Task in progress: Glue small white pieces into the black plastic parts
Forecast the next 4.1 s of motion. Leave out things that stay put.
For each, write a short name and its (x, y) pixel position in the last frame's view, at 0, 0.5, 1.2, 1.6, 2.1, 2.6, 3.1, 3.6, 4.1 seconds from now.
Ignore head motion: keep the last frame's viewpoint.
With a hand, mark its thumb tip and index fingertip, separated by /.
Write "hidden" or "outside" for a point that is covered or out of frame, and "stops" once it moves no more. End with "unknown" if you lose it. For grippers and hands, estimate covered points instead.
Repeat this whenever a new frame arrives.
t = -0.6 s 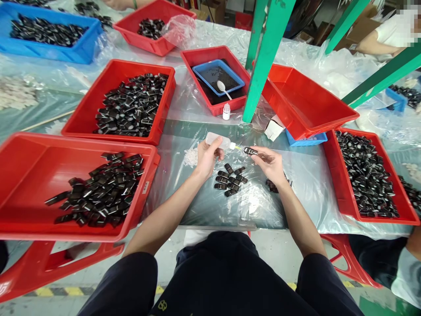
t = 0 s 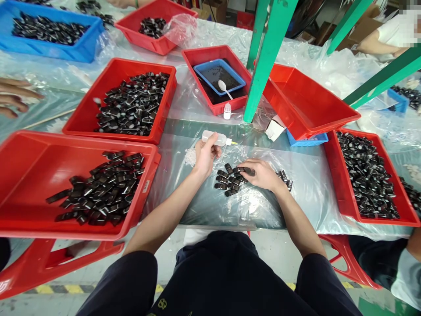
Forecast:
translucent glue bottle with yellow nozzle: (216, 139) (216, 139) (216, 138) (215, 138) (216, 138) (217, 139) (220, 140) (221, 141) (224, 142)
black plastic part: hidden (284, 171) (281, 154) (263, 151) (256, 156) (261, 149) (250, 153) stops
left hand: (220, 131)/(219, 141) (219, 130)/(218, 141) (222, 133)/(215, 139) (221, 133)/(216, 139) (221, 133)/(217, 141) (223, 132)/(222, 142) (227, 135)/(224, 144) (229, 135)/(225, 145) (232, 138)/(227, 146)
right hand: (241, 172)/(234, 170) (276, 169)/(285, 171) (274, 155)/(282, 154) (261, 150)/(256, 153) (249, 153)/(252, 162) (256, 150)/(258, 145) (249, 156)/(246, 154) stops

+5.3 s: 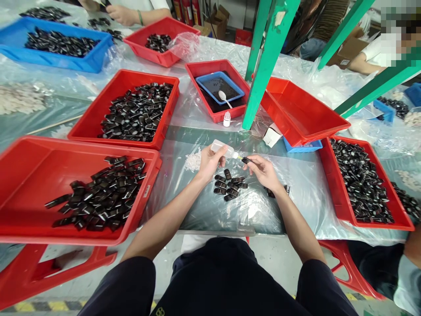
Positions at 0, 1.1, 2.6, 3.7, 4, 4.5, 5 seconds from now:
black plastic part: (247, 161) (248, 159) (248, 160) (244, 173) (243, 174) (236, 174) (235, 174)
left hand: (232, 145)/(225, 154) (231, 144)/(226, 151) (231, 144)/(225, 152) (222, 136)/(220, 149) stops
right hand: (247, 163)/(243, 161) (244, 164)/(243, 157) (245, 163)/(244, 158) (239, 176)/(235, 173) (237, 177)/(236, 173) (238, 184)/(236, 175) (242, 189)/(242, 188)

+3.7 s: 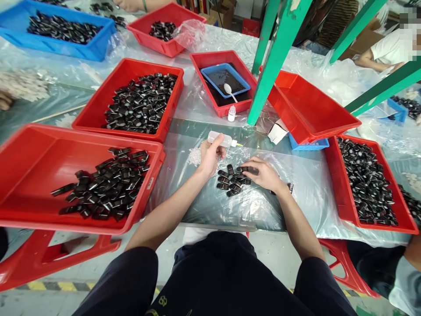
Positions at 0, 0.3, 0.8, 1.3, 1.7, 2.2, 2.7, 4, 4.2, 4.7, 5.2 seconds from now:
translucent glue bottle with yellow nozzle: (222, 140) (222, 140) (222, 139) (222, 140) (222, 140) (222, 140) (222, 140) (226, 142) (226, 142) stops
black plastic part: (241, 176) (241, 176) (241, 176) (244, 182) (248, 185) stops
black plastic part: (247, 169) (247, 170) (240, 170) stops
black plastic part: hidden hidden hidden hidden (273, 175) (272, 173) (266, 154) (253, 155) stops
left hand: (227, 131)/(224, 144) (228, 132)/(225, 144) (228, 131)/(225, 144) (229, 133)/(225, 144) (226, 132)/(224, 144) (229, 135)/(225, 144) (230, 134)/(225, 144) (232, 136)/(228, 145) (233, 137)/(228, 145) (237, 140)/(231, 147) (237, 141)/(230, 147)
right hand: (242, 172)/(238, 169) (240, 173)/(239, 169) (241, 180)/(239, 170) (245, 185)/(245, 184) (268, 169)/(276, 173) (269, 174)/(274, 174) (263, 154)/(259, 154) (252, 158)/(250, 158) stops

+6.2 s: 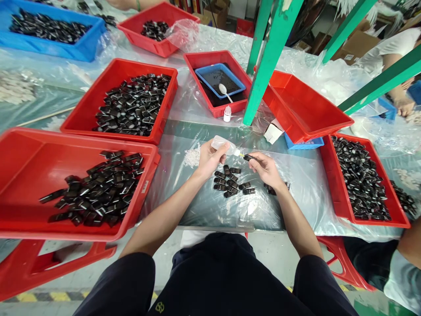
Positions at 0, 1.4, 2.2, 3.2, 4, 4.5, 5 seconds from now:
translucent glue bottle with yellow nozzle: (225, 146) (223, 144) (223, 144) (218, 141) stops
black plastic part: (249, 158) (251, 155) (251, 156) (252, 155) (251, 155) (246, 172) (243, 177)
left hand: (232, 142)/(227, 148) (230, 139)/(228, 145) (230, 140)/(227, 146) (220, 132)/(221, 144) stops
right hand: (250, 160)/(245, 159) (246, 159)/(245, 151) (248, 159)/(246, 151) (249, 159)/(246, 150) (248, 159)/(247, 152) (242, 176)/(240, 173) (264, 182)/(270, 179)

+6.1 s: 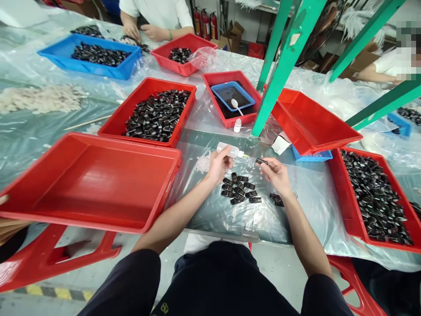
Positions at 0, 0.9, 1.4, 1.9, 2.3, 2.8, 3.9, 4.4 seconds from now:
left hand: (233, 141)/(231, 154) (238, 147)/(235, 154) (240, 149)/(236, 153) (239, 149)/(235, 154) (237, 146)/(232, 154) (235, 145)/(232, 153) (236, 145)/(232, 154) (239, 147)/(235, 155)
right hand: (260, 163)/(259, 161) (255, 166)/(255, 165) (255, 167)/(255, 165) (254, 167)/(255, 166) (257, 165)/(258, 162) (267, 159)/(271, 161) (259, 163)/(259, 162) (256, 167)/(254, 166)

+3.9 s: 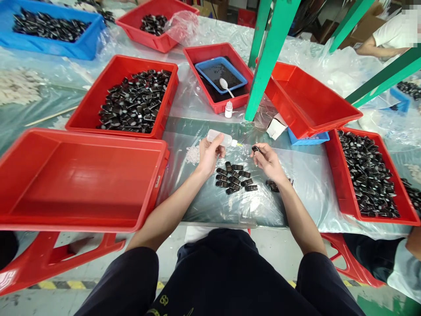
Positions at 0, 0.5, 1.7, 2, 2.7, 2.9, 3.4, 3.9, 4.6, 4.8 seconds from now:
black plastic part: (257, 150) (252, 152) (251, 155) (251, 154) (252, 152) (252, 153) (252, 153) (253, 153) (259, 153) (253, 164)
left hand: (227, 132)/(224, 142) (230, 134)/(227, 143) (233, 138)/(227, 145) (233, 137)/(228, 145) (232, 136)/(230, 144) (232, 136)/(229, 143) (231, 135)/(228, 143) (232, 137)/(228, 144) (226, 131)/(224, 142) (225, 131)/(223, 142)
right hand: (254, 150)/(253, 149) (250, 155)/(249, 154) (250, 158)/(247, 156) (251, 157)/(245, 155) (251, 156)/(245, 148) (250, 156)/(245, 148) (248, 157)/(246, 148) (250, 157)/(247, 149) (255, 156)/(253, 152) (250, 167)/(247, 164)

